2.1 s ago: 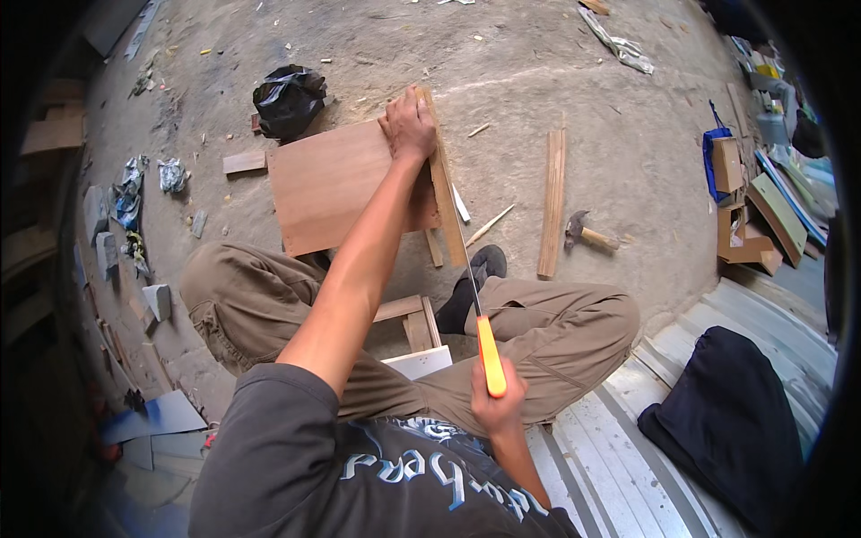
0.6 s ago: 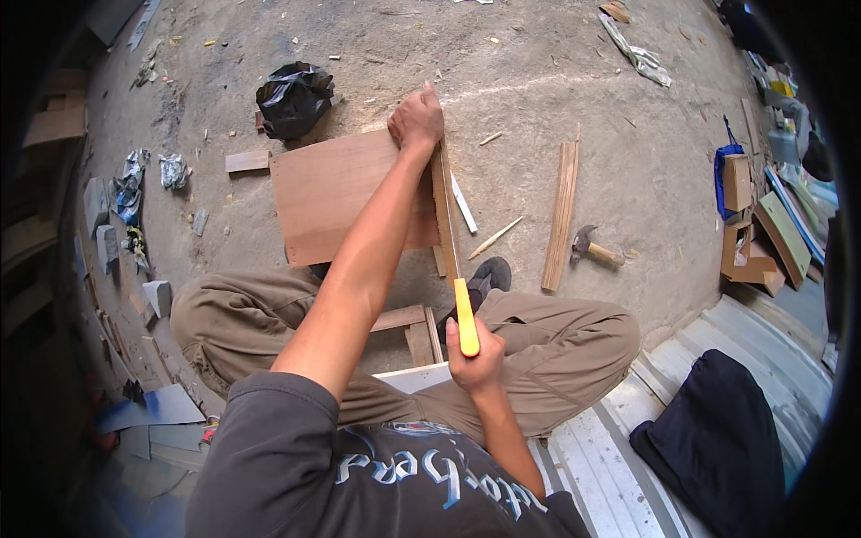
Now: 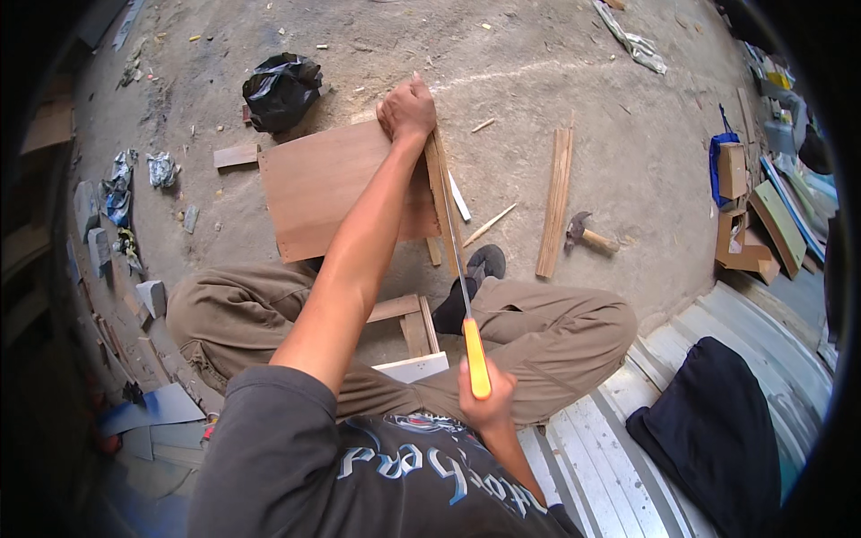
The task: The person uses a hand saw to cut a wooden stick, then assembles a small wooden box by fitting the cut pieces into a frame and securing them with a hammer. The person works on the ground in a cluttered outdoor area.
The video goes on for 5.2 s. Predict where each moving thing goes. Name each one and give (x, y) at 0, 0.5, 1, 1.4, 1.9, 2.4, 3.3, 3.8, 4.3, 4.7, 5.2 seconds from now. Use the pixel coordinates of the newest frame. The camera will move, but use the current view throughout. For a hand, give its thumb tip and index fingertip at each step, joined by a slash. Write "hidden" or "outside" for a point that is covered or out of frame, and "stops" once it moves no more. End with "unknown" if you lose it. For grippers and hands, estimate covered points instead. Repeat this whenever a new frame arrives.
hand saw with orange-yellow handle: (470, 323) (455, 254) (456, 255) (466, 278) (452, 287) (455, 280) (453, 369) (433, 231) (349, 175) (307, 193) (382, 171)
wooden stick split lengthwise: (440, 184) (441, 184) (437, 179) (447, 207) (431, 256) (426, 222) (357, 231) (373, 293) (330, 276) (278, 256) (276, 229)
left hand: (419, 77)/(418, 95) (427, 85)/(425, 103) (428, 87)/(422, 84) (475, 109)/(461, 78) (453, 111)/(455, 109) (426, 144)/(414, 110) (272, 118)/(276, 113) (300, 169)/(313, 163) (267, 212)/(250, 168) (211, 213)/(224, 199) (220, 205)/(231, 193)
right hand: (463, 352)/(465, 352) (451, 294)/(455, 292) (451, 295)/(453, 298) (451, 326)/(455, 331) (441, 329)/(443, 326) (442, 320)/(445, 324) (457, 407)/(464, 407) (378, 291)/(401, 277) (319, 257)/(334, 229) (303, 269)/(324, 254) (356, 248)/(372, 236)

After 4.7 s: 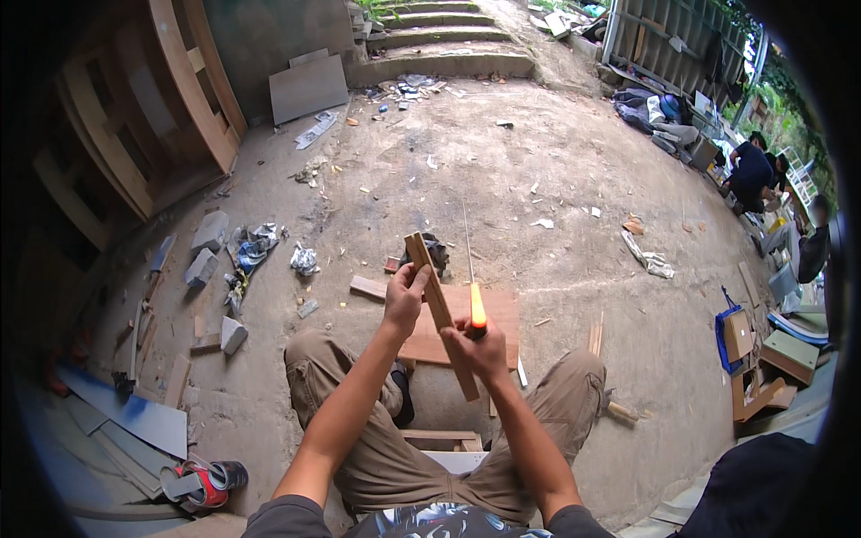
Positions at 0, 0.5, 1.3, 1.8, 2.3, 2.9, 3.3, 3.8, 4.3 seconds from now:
hand saw with orange-yellow handle: (475, 288) (513, 290) (515, 293) (497, 300) (502, 295) (492, 301) (510, 323) (541, 388) (538, 402)
wooden stick split lengthwise: (441, 315) (443, 304) (437, 288) (472, 327) (469, 323) (437, 304) (467, 335) (507, 347) (519, 332)
left hand: (426, 268)/(431, 269) (425, 272)/(428, 273) (419, 274)/(424, 267) (474, 334)/(476, 321) (473, 329)/(473, 315) (428, 277)/(427, 277) (460, 309)/(460, 311) (506, 313)/(499, 300) (515, 311)/(508, 291)
right hand: (450, 330)/(464, 329) (485, 330)/(494, 329) (483, 338)/(493, 327) (476, 345)/(487, 332) (477, 340)/(487, 326) (472, 345)/(483, 339) (497, 353)/(506, 355) (527, 412)/(532, 429) (529, 426)/(531, 436)

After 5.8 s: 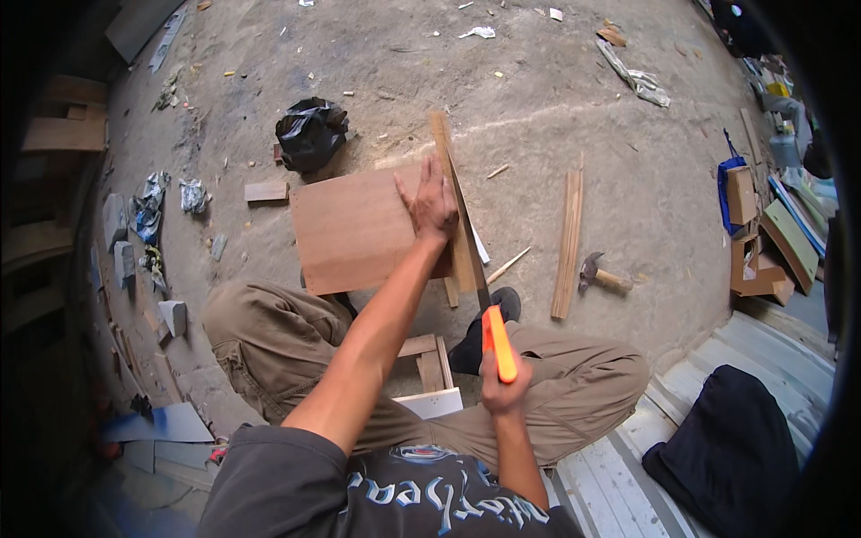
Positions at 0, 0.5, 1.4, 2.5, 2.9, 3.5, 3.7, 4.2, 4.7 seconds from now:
hand saw with orange-yellow handle: (492, 311) (501, 358) (492, 275) (496, 301) (495, 301) (485, 291) (486, 276) (472, 211) (484, 290)
right hand: (485, 359)/(489, 364) (492, 397)/(495, 399) (488, 317)/(487, 326) (490, 345)/(487, 346) (488, 344)/(487, 345) (479, 333)/(478, 339) (482, 316)/(481, 324) (468, 255)/(470, 272) (477, 333)/(478, 340)

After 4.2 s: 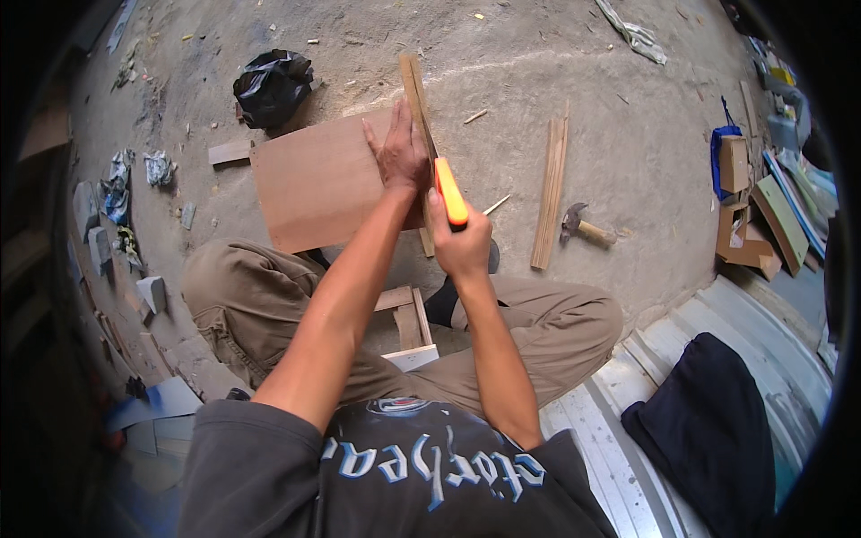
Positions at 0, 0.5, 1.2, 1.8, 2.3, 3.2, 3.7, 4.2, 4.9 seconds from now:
hand saw with orange-yellow handle: (440, 164) (455, 249) (442, 165) (467, 298) (454, 211) (432, 179) (461, 250) (471, 224) (299, 119)
wooden stick split lengthwise: (425, 145) (423, 151) (424, 149) (421, 150) (425, 150) (412, 150) (441, 197) (445, 153) (278, 243)
left hand: (414, 130)/(402, 101) (409, 129)/(395, 100) (412, 130)/(400, 100) (409, 128)/(395, 98) (411, 130)/(399, 100) (401, 77)/(388, 74) (408, 75)/(401, 87) (410, 115)/(419, 116) (291, 271)/(306, 260)
right hand: (437, 211)/(441, 228) (449, 295)/(451, 301) (437, 215)/(441, 231) (460, 328)/(460, 324) (449, 253)/(450, 264) (423, 214)/(429, 233) (454, 282)/(455, 286) (458, 269)/(454, 271) (279, 212)/(321, 204)

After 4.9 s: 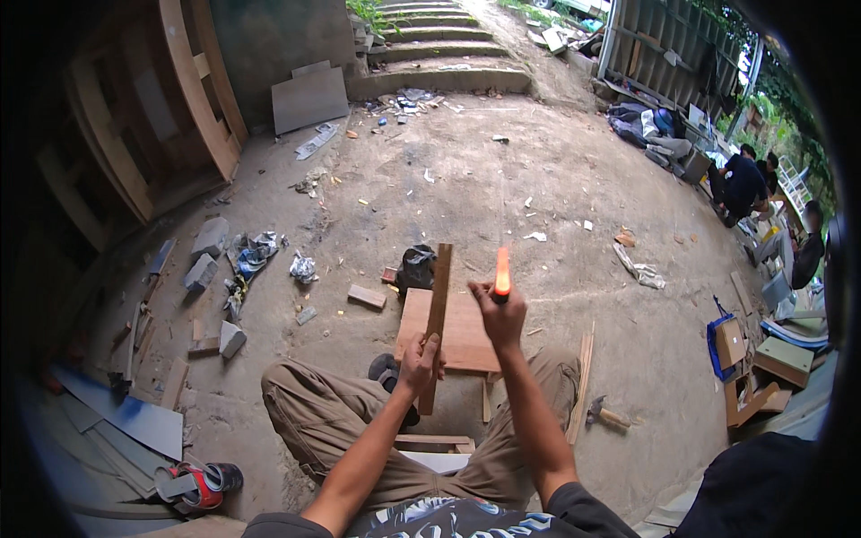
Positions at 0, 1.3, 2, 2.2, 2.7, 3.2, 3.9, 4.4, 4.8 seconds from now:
hand saw with orange-yellow handle: (503, 252) (476, 275) (460, 301) (469, 295) (475, 282) (491, 293) (477, 306) (448, 316) (479, 305)
wooden stick split lengthwise: (436, 323) (414, 308) (427, 325) (431, 319) (448, 341) (412, 294) (383, 308) (420, 330) (437, 321)
left hand: (437, 339)/(440, 346) (408, 263)/(408, 264) (409, 275)/(412, 272) (430, 295)/(425, 282) (442, 314)/(439, 303) (392, 271)/(391, 265) (303, 274)/(343, 267) (368, 260)/(405, 270) (412, 260)/(418, 261)
right hand: (475, 285)/(489, 294) (455, 327)/(472, 319) (441, 349)/(457, 346) (449, 345)/(465, 340) (452, 330)/(464, 329) (459, 337)/(474, 328) (460, 346)/(468, 344) (443, 352)/(456, 351) (454, 349)/(469, 348)

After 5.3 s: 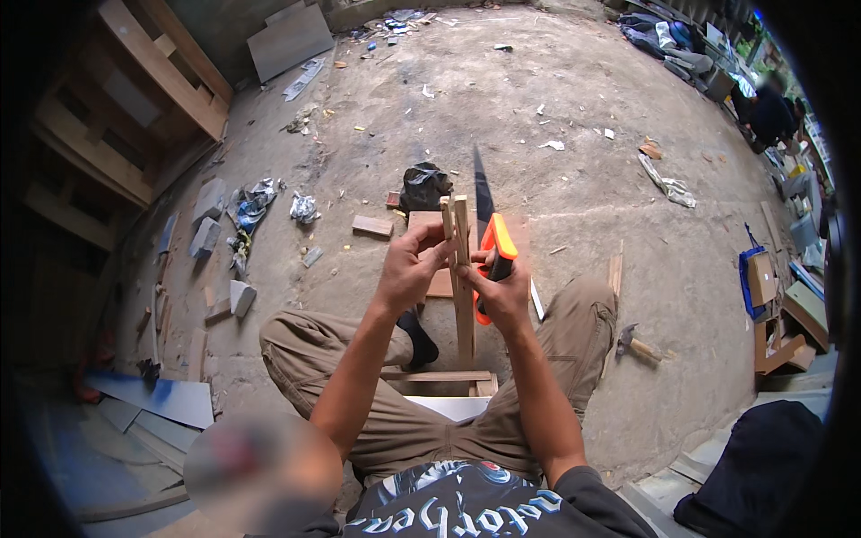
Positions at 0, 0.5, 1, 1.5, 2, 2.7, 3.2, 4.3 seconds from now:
hand saw with orange-yellow handle: (494, 222) (500, 218) (525, 262) (553, 249) (548, 195) (553, 218) (563, 321) (546, 350)
wooden stick split lengthwise: (461, 276) (407, 235) (425, 243) (457, 218) (490, 238) (490, 264) (511, 281) (525, 268)
left hand: (452, 242)/(455, 233) (360, 185)/(364, 187) (360, 196)/(367, 202) (406, 185)/(421, 188) (499, 207)/(498, 205) (487, 212)/(489, 218) (510, 235)/(505, 246) (517, 231)/(509, 218)
right hand: (459, 273)/(483, 269) (474, 284)/(485, 258) (493, 300)/(516, 296) (530, 280)/(542, 287) (506, 238)/(526, 238) (525, 249)/(536, 255) (545, 352)/(548, 360) (532, 382)/(540, 393)

